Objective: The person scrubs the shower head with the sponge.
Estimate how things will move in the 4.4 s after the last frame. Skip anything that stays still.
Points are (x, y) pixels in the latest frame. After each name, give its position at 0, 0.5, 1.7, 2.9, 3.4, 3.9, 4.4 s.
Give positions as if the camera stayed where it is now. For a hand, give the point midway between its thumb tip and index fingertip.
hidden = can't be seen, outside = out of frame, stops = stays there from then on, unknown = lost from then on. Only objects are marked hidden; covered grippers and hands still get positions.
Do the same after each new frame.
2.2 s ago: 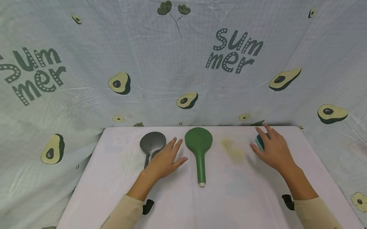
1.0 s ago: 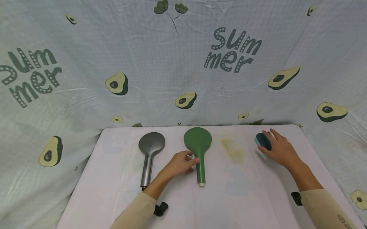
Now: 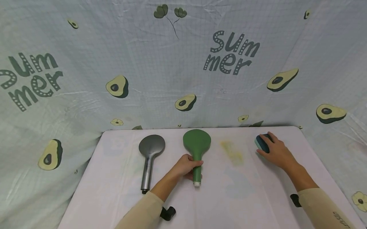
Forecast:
green shower head: (197, 150) (197, 150) (193, 132) (198, 129) (201, 124) (203, 129) (204, 131)
blue and mint sponge: (263, 143) (263, 143) (261, 140) (210, 124) (202, 139) (204, 107) (207, 111)
left hand: (197, 163) (200, 162) (193, 150) (198, 149) stops
right hand: (256, 143) (257, 143) (258, 140) (207, 131) (198, 145) (201, 113) (203, 119)

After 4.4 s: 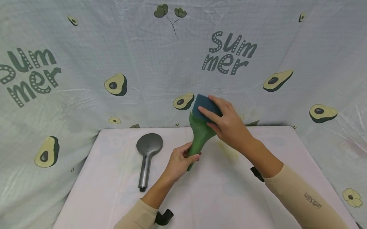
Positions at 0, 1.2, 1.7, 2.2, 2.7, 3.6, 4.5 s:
green shower head: (202, 129) (198, 125) (189, 118) (195, 124) (187, 121) (192, 128) (195, 121)
blue and mint sponge: (206, 109) (215, 98) (198, 132) (218, 99) (202, 123) (215, 99) (193, 137)
left hand: (197, 149) (194, 145) (190, 142) (190, 146) (189, 141) (191, 147) (192, 148)
right hand: (201, 118) (210, 104) (193, 138) (213, 104) (198, 130) (213, 101) (191, 141)

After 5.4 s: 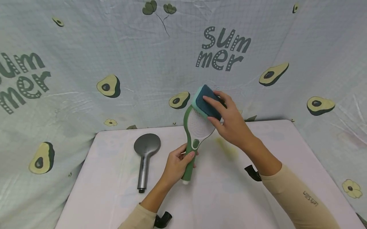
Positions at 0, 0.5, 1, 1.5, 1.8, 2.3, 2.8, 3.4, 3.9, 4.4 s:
green shower head: (198, 132) (195, 121) (196, 134) (194, 138) (191, 121) (191, 134) (185, 132) (185, 133) (181, 135) (181, 124)
blue and mint sponge: (208, 103) (189, 137) (204, 98) (194, 125) (193, 137) (207, 106) (200, 122) (204, 129) (202, 114) (189, 139)
left hand: (193, 148) (192, 149) (195, 150) (192, 150) (189, 148) (188, 148) (184, 146) (183, 147) (187, 152) (187, 147)
right hand: (203, 109) (187, 143) (198, 106) (190, 132) (189, 144) (204, 114) (196, 129) (199, 135) (197, 123) (188, 146)

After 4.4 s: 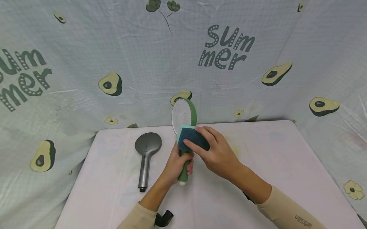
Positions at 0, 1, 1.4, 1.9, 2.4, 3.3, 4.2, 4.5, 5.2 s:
green shower head: (183, 123) (182, 132) (181, 130) (194, 138) (192, 134) (210, 122) (202, 122) (189, 132) (183, 128)
blue and mint sponge: (192, 139) (209, 114) (210, 127) (216, 113) (225, 114) (197, 136) (195, 137) (207, 128) (224, 124)
left hand: (190, 146) (182, 144) (181, 142) (186, 145) (183, 142) (185, 145) (183, 141) (183, 143) (179, 132)
right hand: (191, 145) (207, 120) (211, 127) (214, 120) (223, 114) (197, 143) (194, 144) (204, 136) (220, 131)

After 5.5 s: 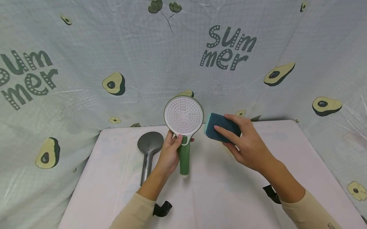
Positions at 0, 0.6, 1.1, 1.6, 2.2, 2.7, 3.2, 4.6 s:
green shower head: (184, 128) (186, 124) (186, 120) (186, 116) (181, 115) (183, 116) (178, 114) (180, 116)
blue and mint sponge: (221, 128) (203, 127) (196, 157) (198, 130) (192, 150) (190, 143) (196, 154) (203, 156)
left hand: (180, 129) (179, 120) (178, 116) (182, 117) (177, 113) (178, 114) (170, 112) (170, 111)
right hand: (216, 135) (199, 135) (195, 160) (196, 138) (193, 156) (190, 152) (193, 162) (202, 162)

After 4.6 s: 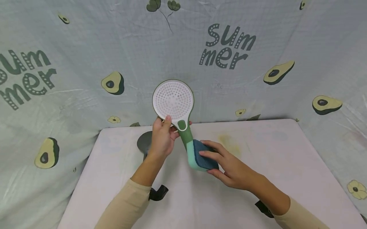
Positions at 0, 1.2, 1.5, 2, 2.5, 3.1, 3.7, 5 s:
green shower head: (179, 116) (178, 116) (176, 115) (176, 116) (177, 119) (178, 125) (181, 127) (185, 128)
blue and mint sponge: (202, 156) (193, 161) (186, 163) (206, 150) (197, 153) (210, 147) (211, 147) (195, 149)
left hand: (169, 111) (171, 115) (169, 113) (170, 113) (170, 114) (172, 113) (176, 117) (181, 124)
right hand: (201, 162) (194, 168) (190, 171) (205, 156) (194, 161) (208, 156) (208, 156) (194, 155)

